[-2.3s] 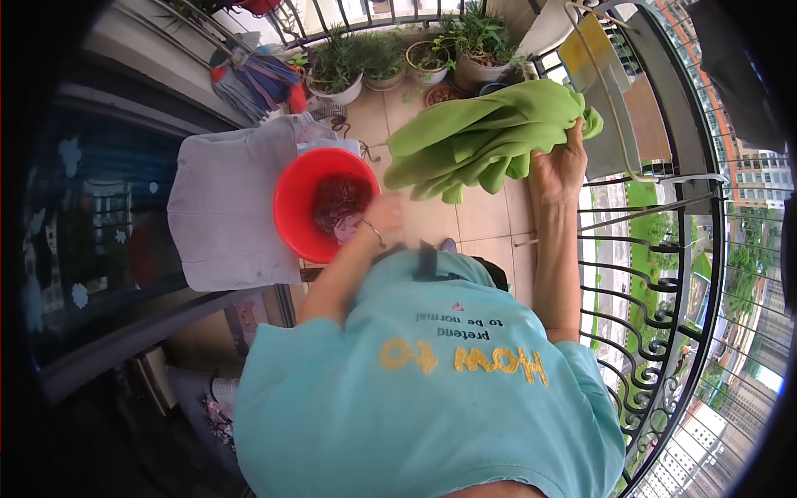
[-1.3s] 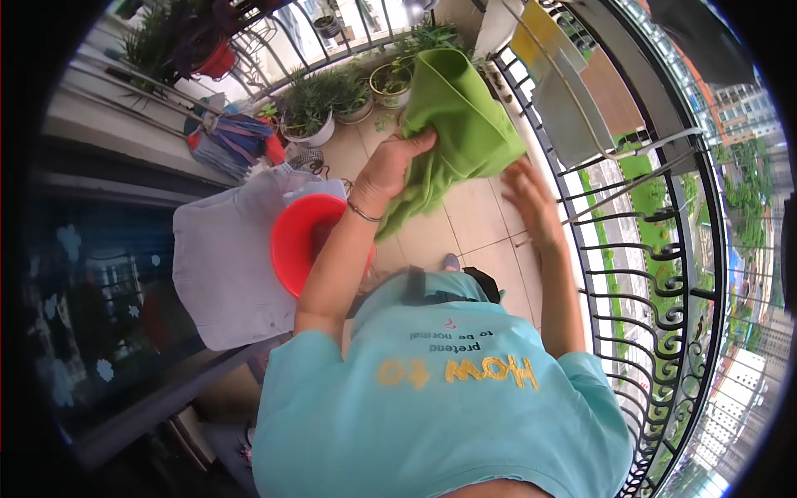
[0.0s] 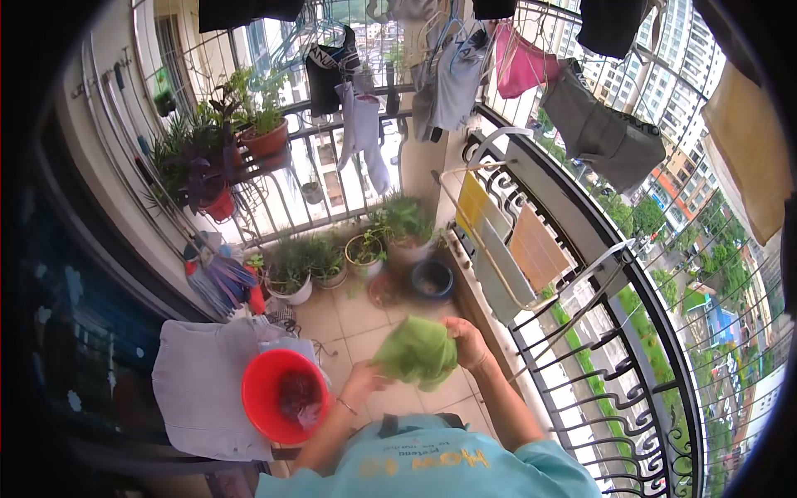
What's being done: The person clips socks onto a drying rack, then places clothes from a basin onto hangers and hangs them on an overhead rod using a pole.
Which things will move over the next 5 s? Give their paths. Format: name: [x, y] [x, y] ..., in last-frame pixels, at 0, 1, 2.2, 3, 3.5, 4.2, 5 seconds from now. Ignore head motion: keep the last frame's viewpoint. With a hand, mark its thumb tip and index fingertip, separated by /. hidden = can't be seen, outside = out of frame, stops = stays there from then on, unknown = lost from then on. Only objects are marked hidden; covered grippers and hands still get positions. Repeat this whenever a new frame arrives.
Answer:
green polo shirt: [416, 351] [384, 343] [360, 308] [361, 281] [389, 280] [452, 295] [446, 325]
white wire hanger: hidden hidden [479, 43] [492, 152] [481, 258] [486, 278] [486, 317]
left hand: [381, 361]/[388, 361] [337, 363]/[339, 351] [360, 295]/[366, 297] [362, 261]/[368, 260] [384, 254]/[393, 247] [441, 254]/[452, 250] [411, 296]/[419, 291]
right hand: [450, 330]/[438, 329] [423, 316]/[420, 323] [490, 40]/[502, 43] [501, 183]/[515, 172] [525, 253]/[518, 268] [512, 289]/[503, 305] [487, 316]/[492, 323]

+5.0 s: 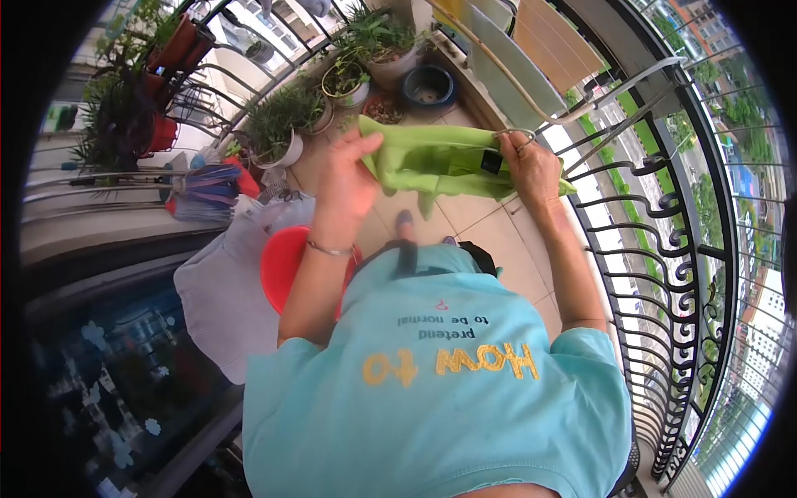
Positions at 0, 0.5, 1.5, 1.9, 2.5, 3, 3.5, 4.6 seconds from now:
green polo shirt: [442, 162] [445, 180] [475, 215] [536, 211] [490, 186] [310, 286] [275, 367] hidden
white wire hanger: [501, 139] [470, 152] [443, 166] [442, 161] [414, 132] [392, 106] [464, 165] hidden
metal forked clothes pole: [593, 148] [593, 148] [593, 148] [593, 148] [606, 167] [476, 263] [453, 350] hidden
left hand: [375, 137]/[387, 125] [426, 172]/[403, 152] [407, 175]/[405, 161] [407, 175]/[406, 162] [365, 155]/[367, 133] [330, 136]/[325, 115] [243, 286]/[201, 202] unknown
right hand: [502, 138]/[511, 146] [472, 155]/[481, 158] [525, 205]/[517, 200] [583, 172]/[588, 169] [605, 148]/[606, 149] [473, 287]/[480, 295] [454, 323]/[459, 329] unknown

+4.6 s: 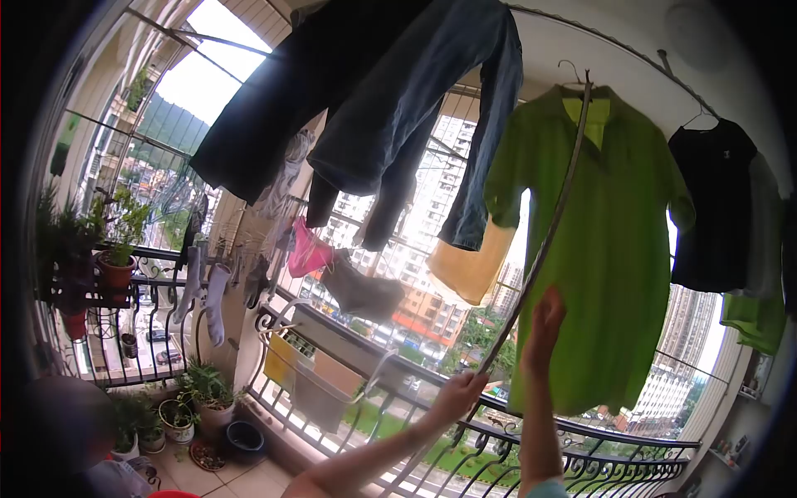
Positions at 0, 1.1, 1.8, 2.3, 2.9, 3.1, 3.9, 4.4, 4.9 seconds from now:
green polo shirt: [592, 249] [574, 90] [539, 112] [533, 195] hidden hidden hidden hidden hidden
white wire hanger: [580, 90] outside hidden hidden hidden hidden hidden hidden hidden
metal forked clothes pole: [538, 261] [538, 211] [509, 236] [442, 362] [398, 458] [394, 457] [379, 436] stops
left hand: [485, 375]/[479, 393] [378, 392]/[381, 396] [317, 453]/[319, 458] outside outside outside outside outside outside
right hand: [539, 305]/[551, 289] [538, 203]/[531, 219] [496, 260]/[488, 275] [393, 426]/[394, 423] [392, 446]/[395, 444] [389, 438]/[390, 439] [370, 424]/[373, 422] [336, 478]/[336, 480] outside

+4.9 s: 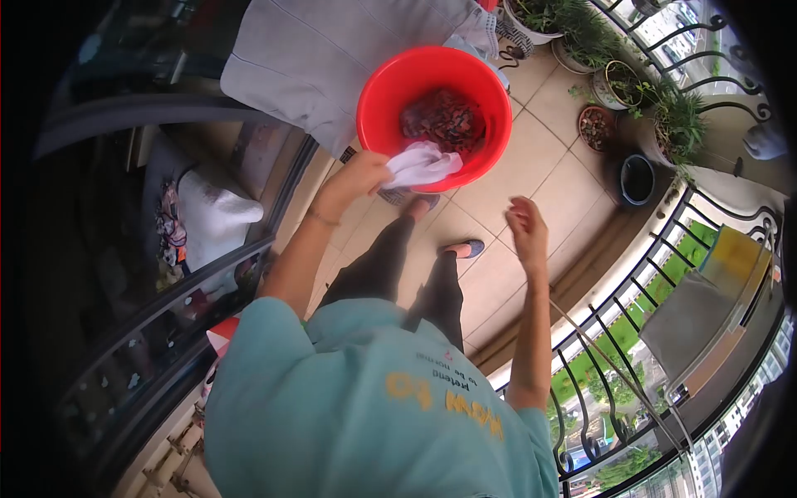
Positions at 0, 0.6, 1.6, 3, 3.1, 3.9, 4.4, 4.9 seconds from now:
white shirt with orange stripe: [421, 164] [282, 293] [463, 284] [578, 335] [584, 350] [565, 341] [608, 356] [677, 288]
left hand: [389, 177]/[391, 184] [149, 352]/[163, 331] [432, 211]/[434, 201] [623, 253]/[621, 256] [635, 313]/[630, 316] [542, 260]/[539, 256] [626, 317]/[624, 315] [668, 334]/[669, 318]
right hand: [507, 214]/[514, 198] [396, 290]/[396, 285] [461, 351]/[454, 329] [589, 395]/[606, 349] [586, 378]/[604, 336] [600, 392]/[596, 387] [617, 373]/[623, 365] unknown

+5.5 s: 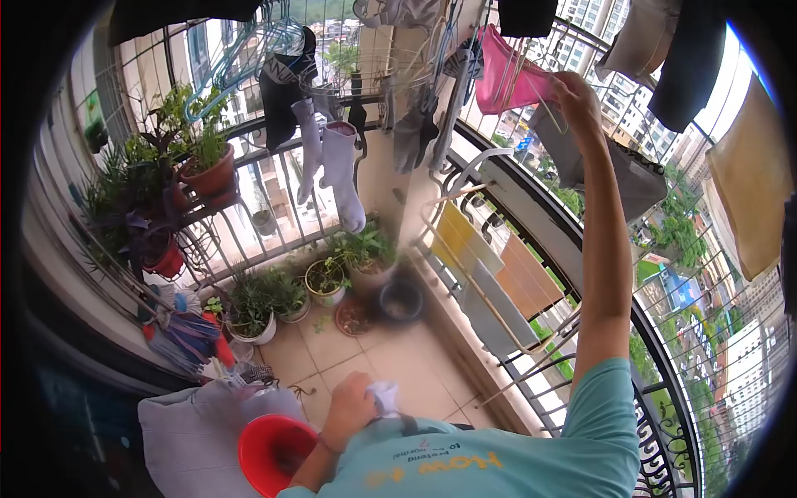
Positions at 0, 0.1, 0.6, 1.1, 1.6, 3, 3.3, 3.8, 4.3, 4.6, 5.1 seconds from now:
white shirt with orange stripe: [385, 397] [382, 396] [380, 390] [376, 384] [382, 385] [375, 386] [363, 394] [387, 380] [465, 402] [474, 417] [492, 441]
white wire hanger: [523, 77] [515, 77] [501, 71] [512, 68] [528, 80] [506, 52] [526, 151] [514, 329] [519, 382] [504, 373] [525, 409]
left hand: [371, 391]/[371, 386] [369, 387]/[372, 382] [378, 381]/[377, 381] [374, 382]/[376, 381] [382, 384]/[381, 384] [372, 375]/[374, 373] [360, 364]/[363, 361] [390, 332]/[390, 330] [464, 369]/[466, 364] [457, 375]/[459, 368] [434, 399]/[435, 396]
right hand: [553, 78]/[553, 76] [540, 76]/[539, 77] [518, 61]/[522, 68] [533, 66]/[535, 77] [542, 68]/[542, 70] [507, 35]/[509, 39] [549, 146]/[541, 144] [560, 330]/[543, 321] [558, 376]/[543, 385] [525, 381]/[516, 385] [536, 404]/[534, 414]

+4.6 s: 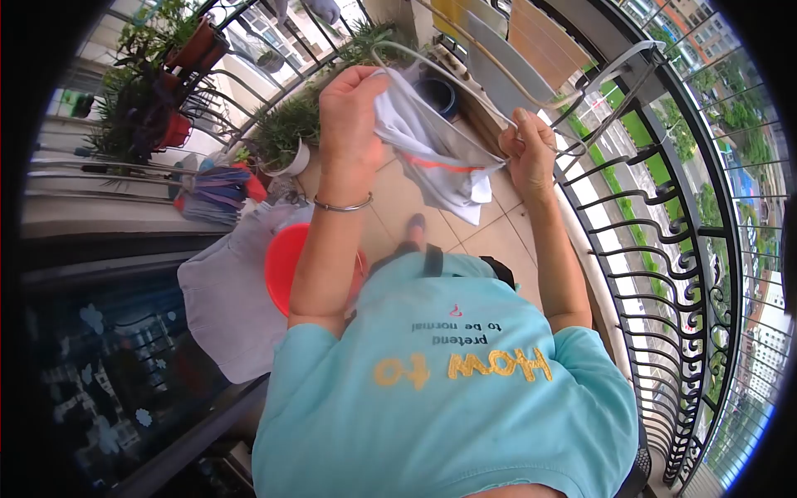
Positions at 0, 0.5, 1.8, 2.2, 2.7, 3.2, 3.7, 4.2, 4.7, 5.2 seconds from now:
metal forked clothes pole: [595, 134] [595, 134] [595, 134] [595, 134] [595, 134] [595, 134] [604, 128] [594, 185] [495, 225] [481, 294]
white shirt with orange stripe: [438, 152] [476, 198] [485, 202] [481, 190] [534, 207] [499, 156] [453, 145] [454, 152] [380, 222] [345, 296]
white wire hanger: [486, 102] [521, 155] [522, 170] [555, 169] [559, 152] [500, 76] [430, 52] [461, 36] [400, 38] [312, 56]
left hand: [385, 79]/[386, 70] [391, 135]/[394, 132] [401, 180]/[412, 188] [364, 169]/[367, 170] [498, 144]/[486, 132] [385, 97]/[379, 98] [324, 117]/[317, 119] [345, 93]/[333, 95] [258, 135]/[257, 141] [162, 240]/[172, 229]
right hand: [518, 115]/[509, 123] [534, 146]/[539, 169] [545, 162]/[545, 171] [577, 163]/[575, 179] [578, 147]/[574, 148] [626, 142]/[632, 141] [601, 125]/[608, 127] [567, 209]/[567, 196] [483, 290]/[477, 275] [462, 345]/[455, 326]

